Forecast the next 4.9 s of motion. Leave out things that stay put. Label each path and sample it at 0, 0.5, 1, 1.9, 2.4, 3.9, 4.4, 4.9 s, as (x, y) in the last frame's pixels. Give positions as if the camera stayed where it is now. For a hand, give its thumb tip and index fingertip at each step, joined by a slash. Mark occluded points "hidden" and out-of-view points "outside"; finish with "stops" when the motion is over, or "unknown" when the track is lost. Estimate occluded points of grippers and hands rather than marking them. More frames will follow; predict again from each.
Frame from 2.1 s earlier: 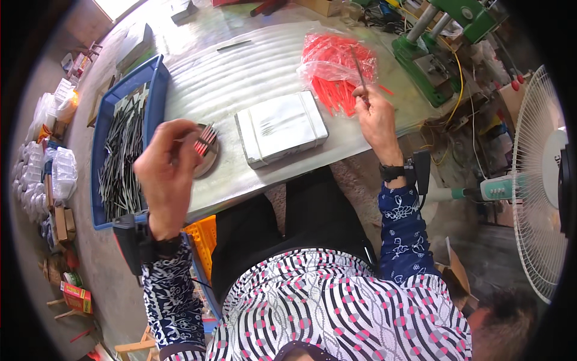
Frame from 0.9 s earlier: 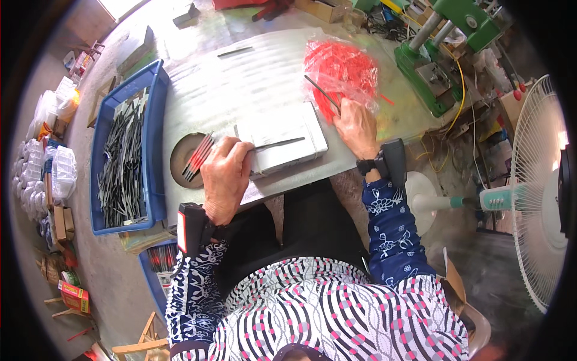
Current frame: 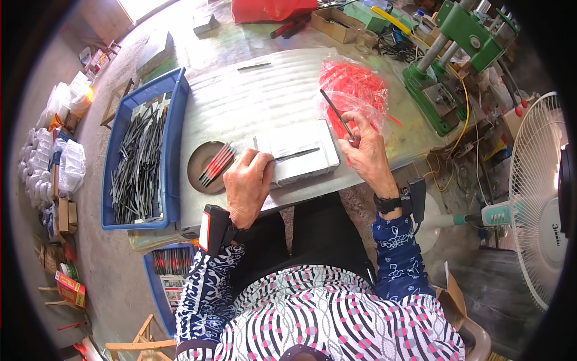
metal file with dark handle: (344, 125) (332, 132) (299, 149) (297, 156) (295, 152) (389, 104) (340, 119) (334, 119)
red plastic strip: (347, 137) (316, 161) (292, 148) (295, 154) (294, 156) (302, 151) stops
right hand: (339, 138)/(340, 120) (323, 155)/(321, 146) (309, 151)/(308, 148) (309, 152)/(307, 150) (309, 150)/(310, 151) (338, 108)/(343, 114) (314, 127)/(324, 124) (308, 128)/(320, 125)

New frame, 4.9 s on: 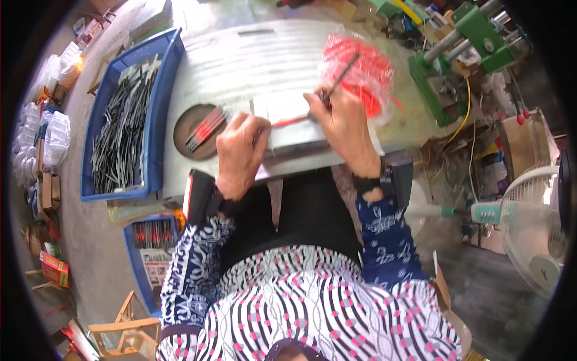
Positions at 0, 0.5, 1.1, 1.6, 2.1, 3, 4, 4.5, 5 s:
metal file with dark handle: (332, 88) (354, 82) (371, 78) (339, 105) (339, 104) (351, 104) (394, 99) (344, 88) (342, 90)
dark metal tweezers: (284, 123) (283, 124) (285, 124) (281, 124) (206, 133) hidden hidden hidden hidden
dark metal tweezers: hidden hidden hidden hidden hidden hidden hidden (146, 146) (274, 120)
red plastic strip: (290, 121) (289, 122) (292, 121) (287, 122) (209, 128) hidden hidden hidden hidden
left hand: (266, 129)/(265, 126) (268, 131)/(267, 125) (269, 129)/(267, 125) (264, 129)/(263, 125) (192, 145)/(192, 143) (133, 148)/(134, 147) (124, 153)/(122, 151) (148, 146)/(147, 137) (258, 133)/(261, 126)
right hand: (304, 95)/(316, 93) (293, 91)/(308, 85) (295, 78)/(310, 78) (304, 106)/(311, 111) (309, 103)/(315, 111) (322, 102)/(324, 110) (369, 98)/(373, 105) (344, 99)/(349, 97) (343, 100)/(349, 100)

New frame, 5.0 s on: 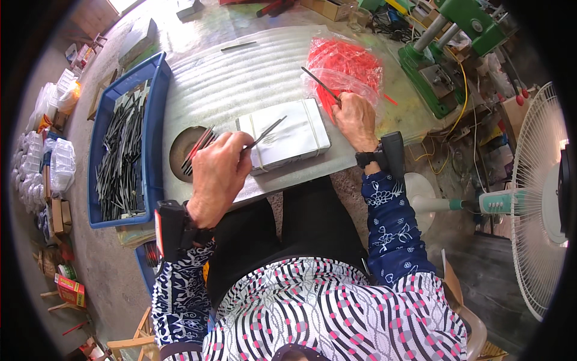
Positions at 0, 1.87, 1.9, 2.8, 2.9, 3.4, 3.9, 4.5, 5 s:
metal file with dark handle: (332, 94) (271, 131) (271, 131) (274, 130) (276, 128) (353, 94) (362, 82) (330, 102) (271, 112)
dark metal tweezers: (261, 136) (267, 140) (267, 140) (268, 140) (269, 139) (276, 137) (277, 137) (275, 138) (262, 140)
left hand: (248, 151)/(249, 144) (261, 143)/(259, 137) (261, 143)/(259, 137) (261, 140)/(260, 135) (261, 141)/(260, 136) stops
right hand: (334, 104)/(340, 103) (287, 133)/(285, 132) (287, 133)/(285, 132) (282, 136)/(281, 131) (280, 134)/(281, 127) (298, 112)/(310, 102) (314, 93)/(322, 94) (297, 108)/(307, 105) (252, 124)/(263, 112)

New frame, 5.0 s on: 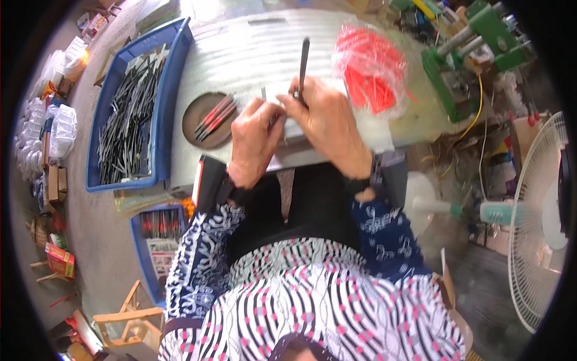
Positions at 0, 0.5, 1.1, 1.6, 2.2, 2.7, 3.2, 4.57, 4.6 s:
metal file with dark handle: (300, 86) (301, 90) (352, 94) (357, 94) (364, 93) (366, 93) (361, 95) (355, 83) (354, 83)
dark metal tweezers: (285, 114) (253, 115) (219, 117) (219, 118) hidden hidden hidden hidden hidden
left hand: (282, 117)/(282, 113) (282, 122)/(282, 118) (203, 130)/(203, 127) (202, 129)/(201, 126) (142, 145)/(142, 143) (155, 146)/(150, 144) (144, 142)/(144, 134) (286, 114)/(288, 107) (285, 115)/(287, 107)
right hand: (279, 94)/(292, 85) (280, 95)/(294, 91) (321, 97)/(327, 103) (328, 96)/(332, 102) (334, 93)/(338, 99) (336, 94)/(339, 99) (332, 95)/(336, 102) (359, 94)/(363, 92) (358, 95)/(363, 94)

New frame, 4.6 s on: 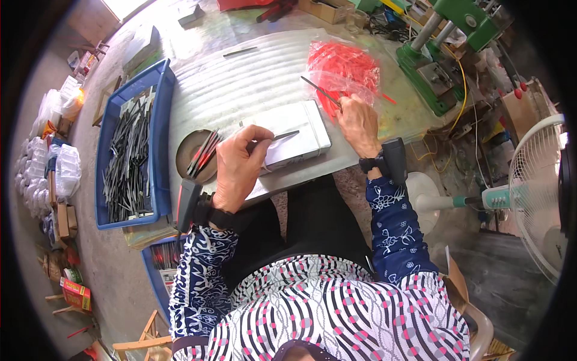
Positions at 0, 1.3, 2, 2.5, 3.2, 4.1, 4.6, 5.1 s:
metal file with dark handle: (331, 98) (294, 136) (275, 137) (272, 136) (310, 120) (387, 84) (326, 98) (270, 111)
red plastic strip: hidden (290, 142) (276, 141) (275, 140) (282, 138) (286, 137) (283, 138) (280, 139)
left hand: (265, 143)/(267, 135) (260, 148)/(258, 143) (259, 147)/(257, 140) (258, 146)/(257, 139) (261, 148)/(259, 144) stops
right hand: (337, 109)/(341, 107) (297, 142)/(296, 137) (288, 135)/(289, 136) (287, 135)/(288, 136) (290, 121)/(295, 116) (333, 82)/(337, 80) (299, 107)/(308, 106) (250, 126)/(263, 114)

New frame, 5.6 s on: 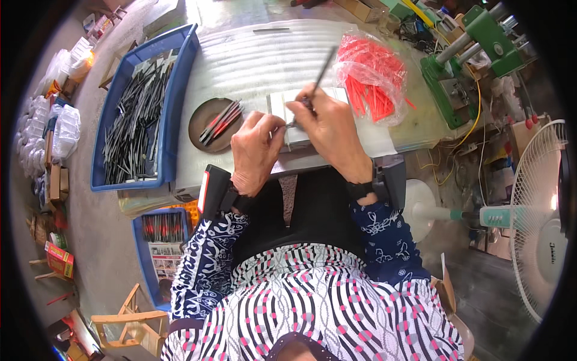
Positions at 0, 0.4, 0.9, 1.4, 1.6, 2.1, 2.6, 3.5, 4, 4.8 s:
metal file with dark handle: (313, 92) (402, 84) (363, 93) (352, 99) (353, 100) (358, 100) (355, 99) (362, 93) (358, 86) (357, 98)
dark metal tweezers: (290, 125) (290, 123) (283, 124) (222, 124) (224, 124) hidden hidden hidden hidden hidden
dark metal tweezers: hidden hidden hidden hidden hidden hidden hidden (151, 125) (256, 112) (304, 118)
red plastic strip: (300, 121) (297, 121) (290, 122) (225, 121) (227, 121) hidden hidden hidden hidden hidden
left hand: (283, 129)/(281, 126) (266, 130)/(266, 127) (255, 131)/(254, 127) (205, 137)/(203, 136) (204, 136)/(202, 135) (149, 140)/(149, 138) (153, 151)/(149, 146) (138, 141)/(135, 139) (239, 129)/(235, 124) (290, 123)/(286, 120)
right hand: (289, 106)/(301, 101) (358, 82)/(362, 78) (330, 98)/(333, 99) (323, 103)/(329, 102) (325, 104)/(331, 103) (330, 102)/(335, 105) (326, 105)/(334, 102) (361, 104)/(366, 104) (355, 101)/(363, 102) (351, 119)/(353, 113)

